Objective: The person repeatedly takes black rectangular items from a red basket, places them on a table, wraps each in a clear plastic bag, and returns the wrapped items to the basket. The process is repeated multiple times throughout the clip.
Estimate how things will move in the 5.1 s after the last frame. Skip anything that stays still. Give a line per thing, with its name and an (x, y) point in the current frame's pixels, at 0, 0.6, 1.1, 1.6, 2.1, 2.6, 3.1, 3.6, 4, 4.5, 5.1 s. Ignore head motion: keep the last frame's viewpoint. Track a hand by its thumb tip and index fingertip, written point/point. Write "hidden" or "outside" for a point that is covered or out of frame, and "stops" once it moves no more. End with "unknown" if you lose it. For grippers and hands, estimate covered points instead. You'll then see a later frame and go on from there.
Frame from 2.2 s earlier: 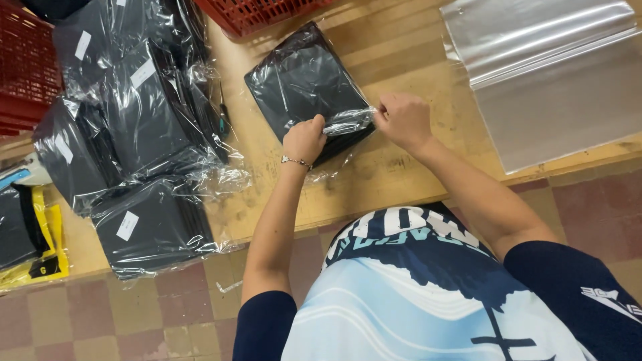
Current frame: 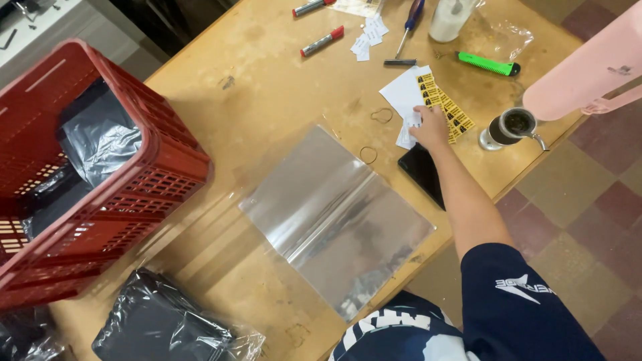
wrapped pack of black bags: hidden hidden (166, 336) (157, 347) (152, 348) (156, 350) outside outside outside outside outside
red plastic basket: (90, 175) (90, 175) (90, 175) (90, 175) (90, 175) (90, 175) (90, 175) (90, 175) (90, 175) (90, 175) (63, 176)
small white paper label: (411, 124) (417, 122) (400, 131) outside (145, 350) (150, 356) outside outside outside outside outside
right hand: (408, 130)/(416, 109) (425, 120)/(430, 114) (401, 135)/(399, 128) outside (234, 358)/(231, 326) (204, 315)/(215, 298) (203, 331)/(212, 330) outside outside outside (104, 220)/(79, 195)

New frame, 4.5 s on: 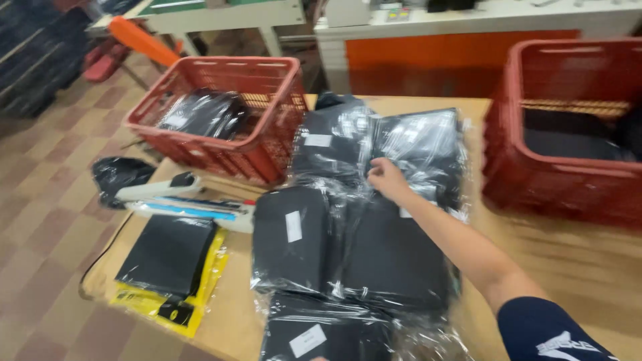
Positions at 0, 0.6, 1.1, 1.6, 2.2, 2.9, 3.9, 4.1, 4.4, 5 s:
stack of folded black bags: (567, 135) (567, 135) (548, 155) (547, 164) (572, 157) (563, 159) outside outside outside outside
red plastic basket: (572, 130) outside outside outside outside outside outside outside stops
left hand: (344, 347)/(337, 335) (631, 275)/(632, 264) (532, 149)/(502, 143) (542, 145)/(492, 156) (569, 139)/(546, 157) (557, 162)/(532, 169) outside outside outside outside
right hand: (372, 181)/(375, 165) outside outside outside outside outside outside outside outside outside

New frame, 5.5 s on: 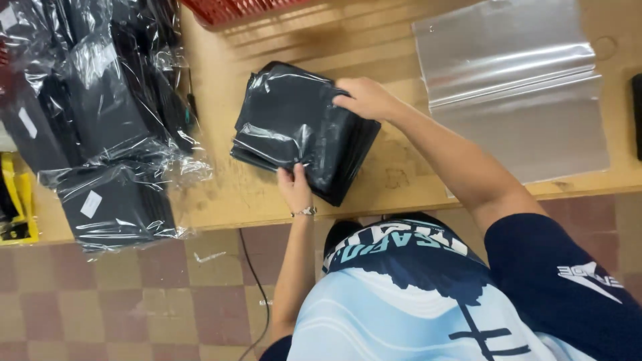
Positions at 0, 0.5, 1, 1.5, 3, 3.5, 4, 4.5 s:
stack of folded black bags: (304, 130) (298, 136) (296, 135) (299, 137) (303, 142) (304, 142) (305, 147) (310, 158)
left hand: (297, 170)/(293, 168) (328, 182)/(314, 182) (318, 194)/(317, 199) (319, 198)/(315, 204) (311, 202)/(306, 208) (313, 192)/(305, 194) (287, 180)/(276, 186) (274, 149)/(251, 137)
right hand: (332, 102)/(343, 100) (330, 102)/(337, 94) (334, 112)/(347, 108) (343, 119)/(353, 117) (350, 129)/(358, 128) (351, 129)/(355, 120) (353, 172)/(362, 170) (410, 161)/(418, 152)

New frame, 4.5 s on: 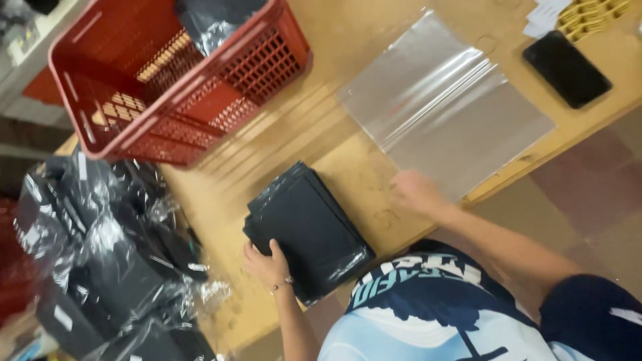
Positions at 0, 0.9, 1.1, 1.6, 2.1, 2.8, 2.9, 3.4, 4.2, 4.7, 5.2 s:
clear plastic bag: (446, 108) (446, 108) (449, 102) (430, 99) (434, 96) (441, 99) (441, 99) (435, 101) (407, 100) (330, 137) (287, 218)
left hand: (273, 241)/(250, 240) (356, 104)/(339, 98) (351, 102)/(344, 102) (348, 99)/(340, 94) (348, 100)/(342, 94) (354, 107)/(356, 101) (358, 103)/(358, 94) (365, 90)/(361, 79) (415, 136)/(409, 130) (326, 203)/(336, 202) (275, 272)/(270, 269)
right hand: (388, 199)/(391, 187) (455, 170)/(453, 150) (447, 123)/(444, 113) (412, 87)/(409, 66) (397, 89)/(391, 68) (364, 89)/(362, 88) (365, 88)/(365, 87) (367, 84)/(363, 81) (363, 41)/(364, 39) (323, 171)/(312, 156) (343, 272)/(303, 254)

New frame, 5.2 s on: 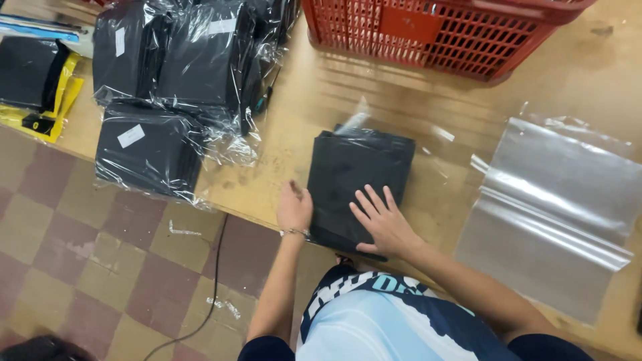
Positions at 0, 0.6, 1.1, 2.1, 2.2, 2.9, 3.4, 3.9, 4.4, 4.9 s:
clear plastic bag: (376, 170) (358, 180) (360, 178) (367, 133) (366, 113) (375, 101) (373, 100) (373, 97) (371, 99) (382, 97)
left hand: (309, 192)/(307, 186) (334, 206)/(331, 208) (338, 206)/(337, 203) (292, 140)/(286, 140) (300, 128)/(295, 126) (317, 142)/(316, 138) (317, 148)/(319, 145) (314, 144)/(317, 144) stops
right hand: (360, 248)/(351, 205) (345, 229)/(350, 212) (351, 212)/(360, 212) (425, 137)/(441, 144) (425, 117)/(437, 121) (404, 147)/(403, 145) (393, 148)/(398, 145) (396, 150)/(397, 142) (392, 152)/(397, 145) (407, 159)/(402, 161)

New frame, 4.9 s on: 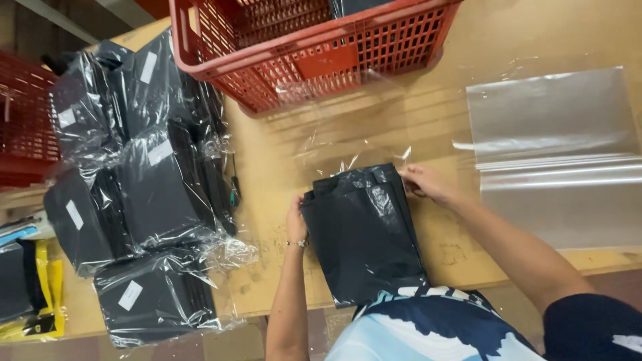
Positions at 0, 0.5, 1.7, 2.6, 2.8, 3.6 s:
stack of folded black bags: (363, 234) (368, 238) (371, 240) (364, 242) (362, 246) outside
clear plastic bag: (346, 132) (343, 146) (346, 164) (347, 199) (348, 220) (353, 263)
left hand: (307, 205)/(310, 202) (314, 214)/(309, 209) (312, 213)/(307, 222) (322, 280)/(321, 277) (329, 301)/(328, 290) (240, 258)/(252, 270)
right hand: (401, 176)/(398, 180) (391, 185)/(399, 182) (398, 180)/(407, 189) (417, 232)/(416, 232) (423, 249)/(425, 249) (443, 189)/(467, 214)

